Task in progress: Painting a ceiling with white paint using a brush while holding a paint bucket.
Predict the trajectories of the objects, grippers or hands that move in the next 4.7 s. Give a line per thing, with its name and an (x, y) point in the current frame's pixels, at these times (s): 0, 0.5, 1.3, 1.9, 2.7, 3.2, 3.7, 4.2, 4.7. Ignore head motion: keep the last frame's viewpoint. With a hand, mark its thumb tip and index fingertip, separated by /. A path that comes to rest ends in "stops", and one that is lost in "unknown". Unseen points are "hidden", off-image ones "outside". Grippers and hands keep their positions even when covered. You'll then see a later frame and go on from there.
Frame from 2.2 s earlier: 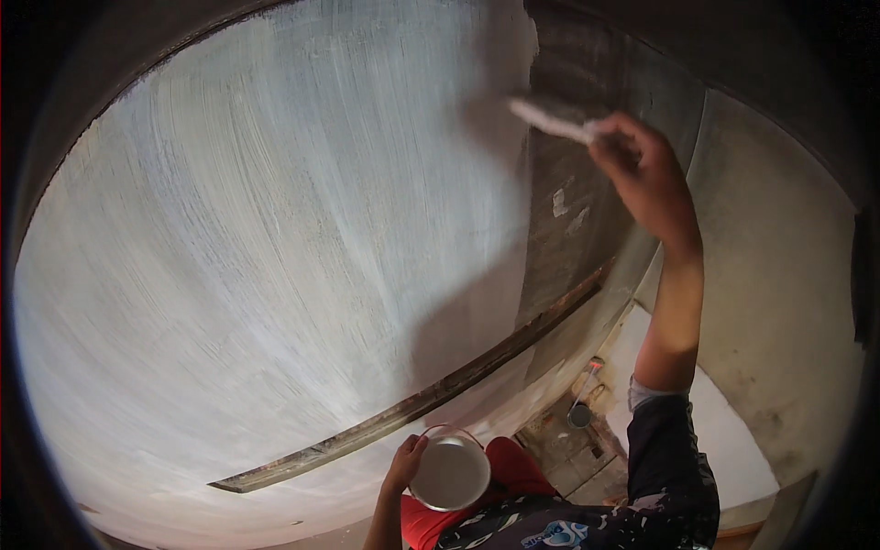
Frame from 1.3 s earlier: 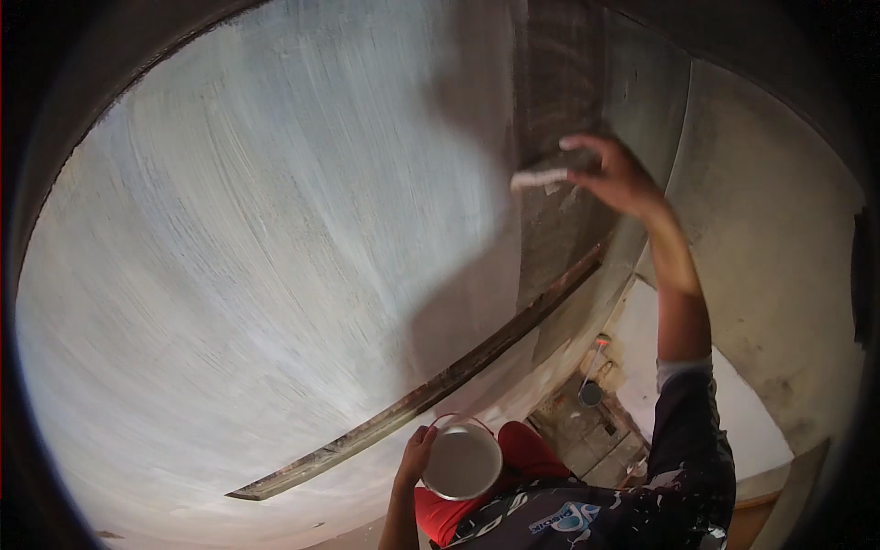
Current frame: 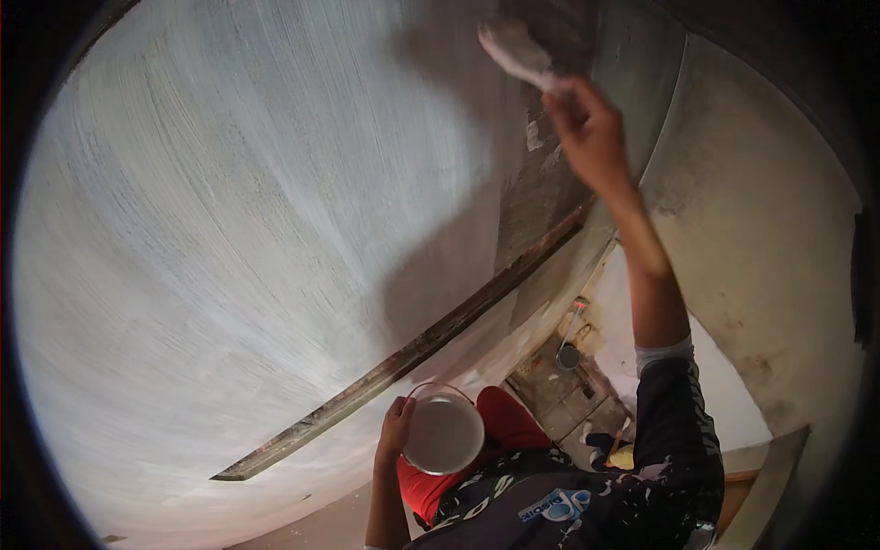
white paint-covered brush: (523, 60) (521, 266) (516, 285) (521, 212) (541, 221) (513, 305) (529, 251) (519, 301) (525, 261)
right hand: (549, 100)/(554, 89) (537, 270)/(536, 258) (531, 291)/(533, 281) (538, 239)/(541, 229) (543, 253)/(548, 245) (523, 312)/(525, 303) (535, 282)/(539, 269) (529, 308)/(531, 300) (533, 281)/(538, 269)

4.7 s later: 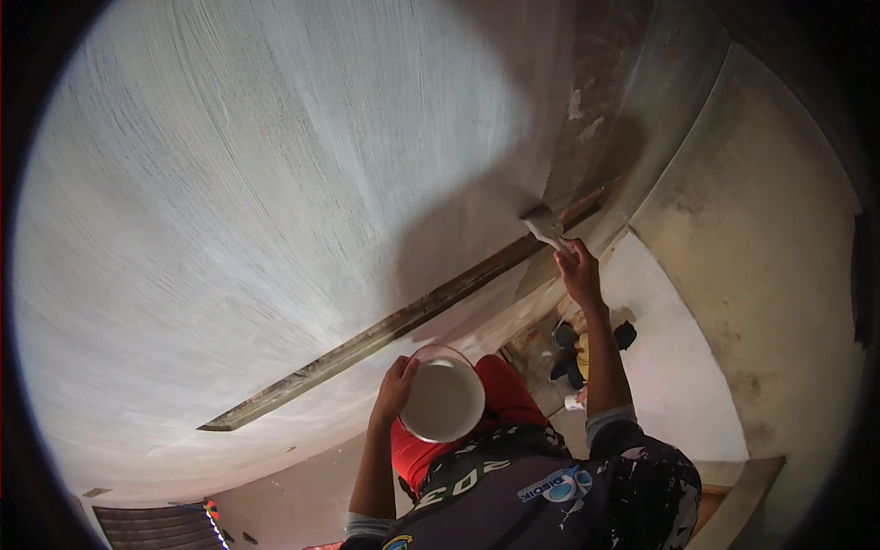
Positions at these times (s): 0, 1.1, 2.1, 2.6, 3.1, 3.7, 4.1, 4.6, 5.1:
white paint-covered brush: (547, 231) (516, 295) (502, 314) (465, 402) (458, 400) (451, 398) (446, 397) (460, 399) (466, 394)
right hand: (553, 252)/(559, 241) (523, 305)/(529, 294) (513, 328)/(512, 324) (487, 399)/(477, 388) (446, 406)/(444, 402) (442, 405)/(438, 402) (454, 401)/(447, 391) (487, 401)/(484, 384) (500, 395)/(500, 380)

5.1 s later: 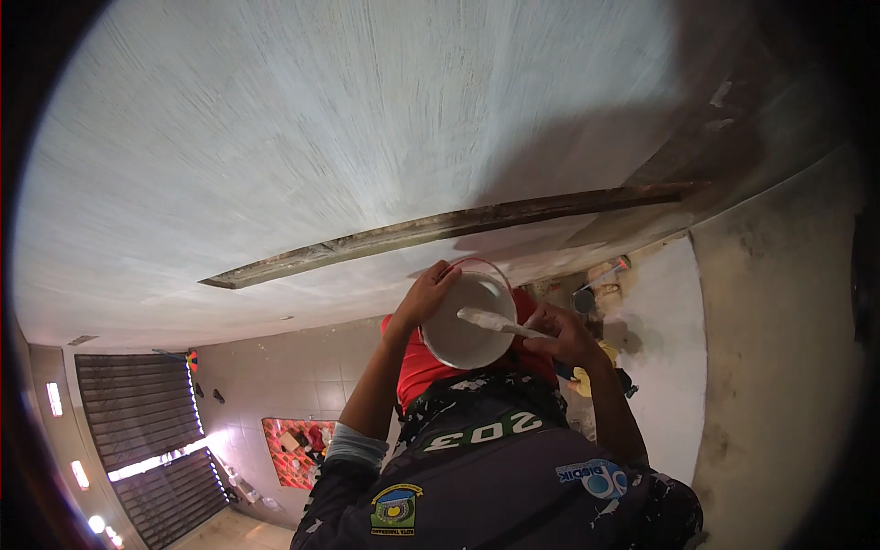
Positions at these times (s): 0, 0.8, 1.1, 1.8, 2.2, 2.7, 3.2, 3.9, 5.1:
white paint-covered brush: (495, 323) (654, 207) (767, 132) hidden hidden hidden hidden hidden hidden
right hand: (528, 338)/(534, 323) (668, 249)/(659, 248) (762, 184)/(765, 174) unknown

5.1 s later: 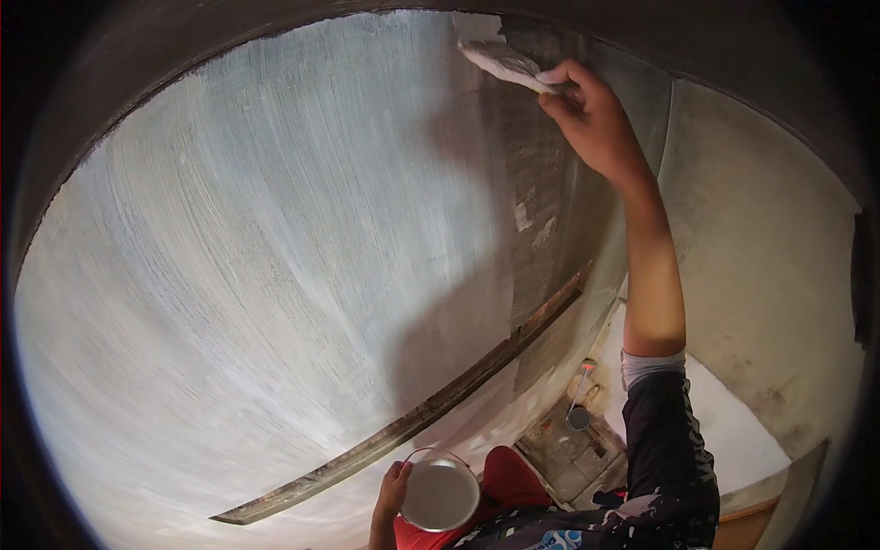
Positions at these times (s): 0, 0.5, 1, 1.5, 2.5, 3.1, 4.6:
white paint-covered brush: (509, 67) (527, 102) (534, 151) (522, 134) (525, 85) (525, 287) (527, 153)
right hand: (547, 91)/(548, 76) (567, 117)/(567, 104) (571, 153)/(571, 141) (559, 140)/(562, 127) (564, 108)/(567, 97) (550, 297)/(554, 288) (556, 178)/(557, 162)

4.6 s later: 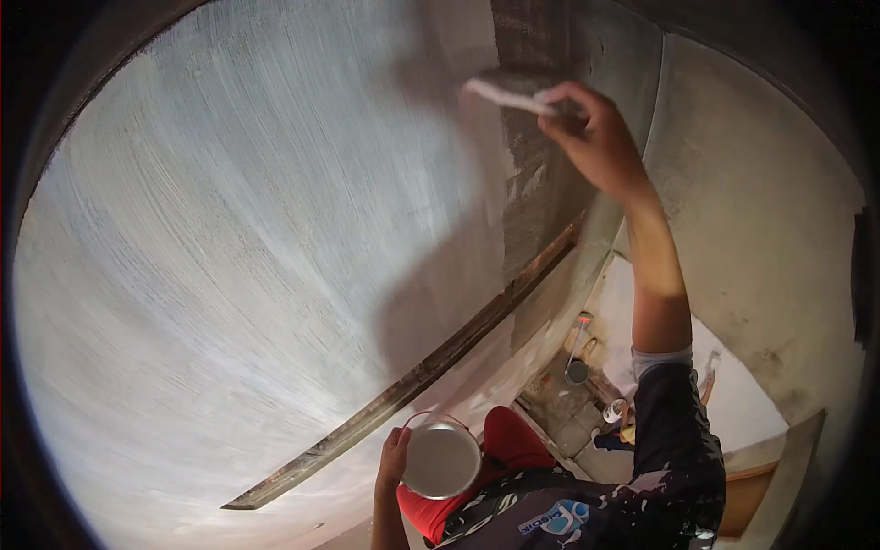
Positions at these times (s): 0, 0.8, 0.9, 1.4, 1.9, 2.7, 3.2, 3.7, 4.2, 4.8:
white paint-covered brush: (512, 95) (518, 270) (518, 216) (505, 289) (525, 184) (529, 209) (513, 293) (518, 26) outside outside
right hand: (545, 120)/(545, 104) (539, 278)/(539, 267) (544, 229)/(543, 214) (524, 300)/(527, 292) (543, 223)/(547, 212) (544, 246)/(548, 236) (526, 312)/(531, 303) (539, 71)/(548, 58) (514, 26)/(519, 14) (533, 35)/(538, 21)

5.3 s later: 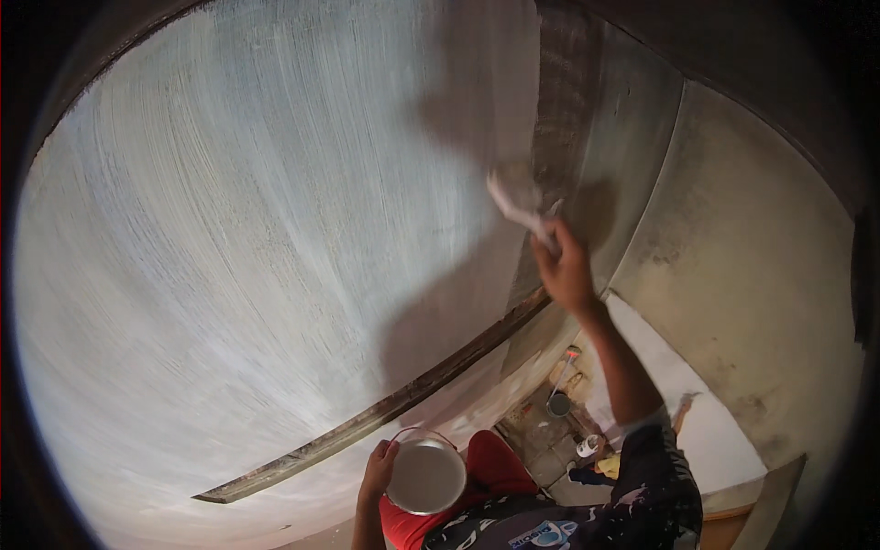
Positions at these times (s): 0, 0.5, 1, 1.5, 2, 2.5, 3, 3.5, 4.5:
white paint-covered brush: (517, 203) (550, 233) (532, 267) (558, 182) (529, 298) (576, 148) (527, 316) (570, 146) (566, 164)
right hand: (534, 236)/(541, 231) (568, 263)/(574, 252) (548, 284)/(552, 274) (576, 204)/(578, 187) (547, 306)/(549, 296) (588, 179)/(591, 163) (543, 318)/(545, 308) (581, 189)/(583, 176) (582, 191)/(585, 176)

